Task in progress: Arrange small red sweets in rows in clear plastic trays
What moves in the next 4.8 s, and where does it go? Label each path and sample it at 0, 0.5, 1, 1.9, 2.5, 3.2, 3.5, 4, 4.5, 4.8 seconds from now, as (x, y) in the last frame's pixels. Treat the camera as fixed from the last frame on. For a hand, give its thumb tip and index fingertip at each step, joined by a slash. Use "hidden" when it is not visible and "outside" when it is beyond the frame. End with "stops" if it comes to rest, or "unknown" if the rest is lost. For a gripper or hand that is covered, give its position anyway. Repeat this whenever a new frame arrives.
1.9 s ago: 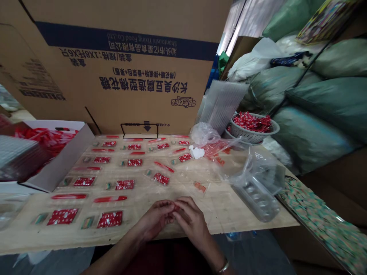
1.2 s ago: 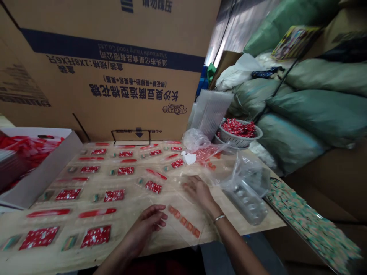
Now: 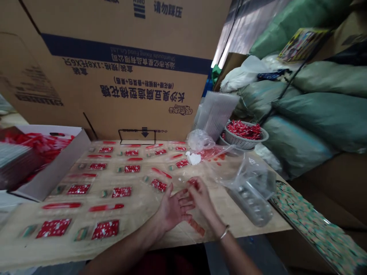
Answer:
handful of small red sweets: (194, 185) (157, 203) (159, 205) (165, 221) (163, 215) (159, 210) (162, 212) (163, 214) (163, 216) (160, 214)
left hand: (173, 185)/(186, 192) (154, 190)/(163, 189) (160, 195)/(164, 192) (173, 210)/(171, 213) (168, 199)/(168, 206) (161, 199)/(169, 199) (166, 201)/(170, 204) (170, 205)/(170, 204) (171, 205)/(169, 209) (166, 200)/(166, 202)
right hand: (190, 181)/(189, 182) (174, 193)/(170, 192) (169, 202)/(170, 205) (170, 202)/(173, 205) (177, 195)/(176, 195) (184, 185)/(180, 186) (170, 204)/(166, 205) (171, 208)/(166, 204) (169, 207)/(169, 205) (175, 191)/(173, 192)

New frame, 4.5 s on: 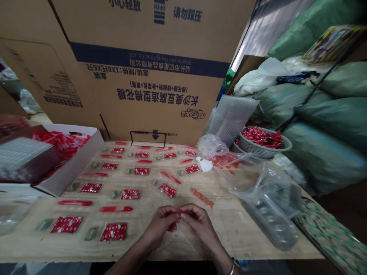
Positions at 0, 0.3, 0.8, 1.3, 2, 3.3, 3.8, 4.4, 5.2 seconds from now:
handful of small red sweets: (173, 225) (170, 221) (162, 215) (164, 222) (167, 225) (141, 239) (142, 237) (136, 240) (141, 243)
left hand: (182, 213)/(180, 217) (176, 207)/(176, 209) (165, 203)/(171, 202) (172, 213)/(175, 207) (175, 211)/(173, 212) (150, 238)/(151, 233) (147, 219)/(152, 218) (145, 223)/(147, 223) (148, 226)/(148, 232)
right hand: (180, 215)/(180, 213) (186, 198)/(184, 198) (190, 191)/(185, 186) (176, 213)/(174, 216) (173, 216)/(177, 214) (150, 209)/(147, 214) (152, 230)/(149, 233) (153, 227)/(153, 225) (153, 221)/(149, 223)

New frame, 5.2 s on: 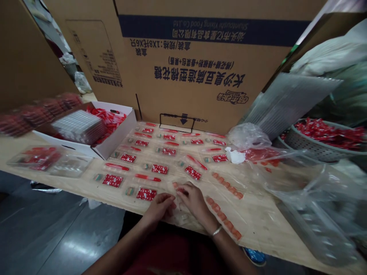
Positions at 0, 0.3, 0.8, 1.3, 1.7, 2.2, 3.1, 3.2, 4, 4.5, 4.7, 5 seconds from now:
handful of small red sweets: (170, 208) (169, 206) (168, 207) (171, 204) (171, 212) (168, 212) (168, 199) (170, 202) (173, 204) (174, 205) (173, 205) (175, 208)
left hand: (177, 196)/(176, 201) (175, 193)/(176, 200) (172, 190)/(176, 199) (182, 204)/(181, 200) (182, 213)/(176, 209) (172, 195)/(175, 199) (182, 202)/(176, 197) (183, 204)/(178, 199) (183, 209)/(178, 201) (181, 211)/(179, 201) (181, 210)/(178, 201) (185, 208)/(183, 207)
right hand: (180, 194)/(176, 195) (176, 192)/(174, 192) (177, 189)/(177, 190) (180, 205)/(180, 206) (181, 215)/(181, 215) (180, 200)/(173, 202) (182, 204)/(178, 201) (182, 209)/(177, 201) (188, 208)/(185, 208) (185, 213)/(184, 217) (188, 210)/(188, 215) (188, 207)/(190, 210)

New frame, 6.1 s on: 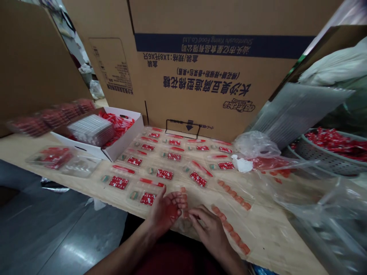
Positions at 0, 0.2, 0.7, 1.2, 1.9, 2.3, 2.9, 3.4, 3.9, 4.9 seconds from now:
handful of small red sweets: (173, 214) (175, 215) (181, 208) (176, 215) (174, 215) (193, 206) (229, 218) (253, 226) (252, 228) hidden
clear plastic sweet tray: (185, 209) (185, 209) (185, 209) (185, 211) (185, 210) (187, 204) (189, 197) stops
left hand: (169, 185)/(181, 195) (171, 185)/(184, 191) (187, 204)/(185, 202) (184, 208)/(181, 205) (180, 201)/(180, 202) (190, 190)/(198, 192) (235, 221)/(229, 221) (264, 235)/(254, 231) (266, 231)/(250, 232) (241, 222)/(243, 217)
right hand: (191, 216)/(185, 217) (184, 216)/(179, 215) (189, 207)/(187, 206) (191, 228)/(185, 231) (190, 229)/(182, 232) (197, 211)/(193, 207) (229, 222)/(224, 215) (254, 234)/(250, 224) (254, 232)/(247, 228) (279, 218)/(273, 224)

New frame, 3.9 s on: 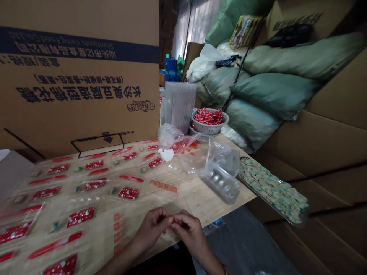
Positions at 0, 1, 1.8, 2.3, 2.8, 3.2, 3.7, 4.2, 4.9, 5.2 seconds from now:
handful of small red sweets: hidden hidden hidden hidden (189, 146) (152, 193) (137, 206) (134, 213) (131, 222) (133, 225)
left hand: (176, 217)/(170, 225) (168, 217)/(171, 209) (181, 206)/(185, 205) unknown
right hand: (172, 223)/(169, 222) (193, 191)/(193, 196) (189, 187)/(189, 191) (179, 144)/(181, 143) (186, 146)/(187, 148) (158, 195)/(151, 192) (134, 203)/(132, 203) (137, 194)/(142, 191) (139, 203)/(146, 198) (141, 209)/(147, 204)

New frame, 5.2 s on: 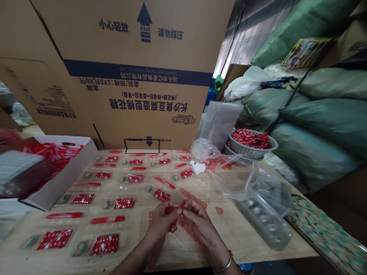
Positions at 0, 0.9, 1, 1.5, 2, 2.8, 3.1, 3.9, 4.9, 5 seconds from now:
handful of small red sweets: (174, 225) (173, 239) (176, 231) (178, 228) (180, 228) (184, 252) (184, 249) (158, 233) outside outside
left hand: (184, 208)/(178, 208) (186, 219)/(184, 225) (185, 215)/(183, 223) (186, 214)/(183, 222) (188, 215)/(187, 223) (197, 235)/(194, 245) (195, 232)/(196, 237) (161, 212)/(166, 216) outside outside
right hand: (184, 212)/(186, 209) (185, 218)/(187, 218) (185, 217)/(186, 217) (182, 220)/(186, 219) (186, 220)/(188, 219) (197, 246)/(194, 240) (230, 227)/(227, 225) (214, 224)/(213, 221) outside outside

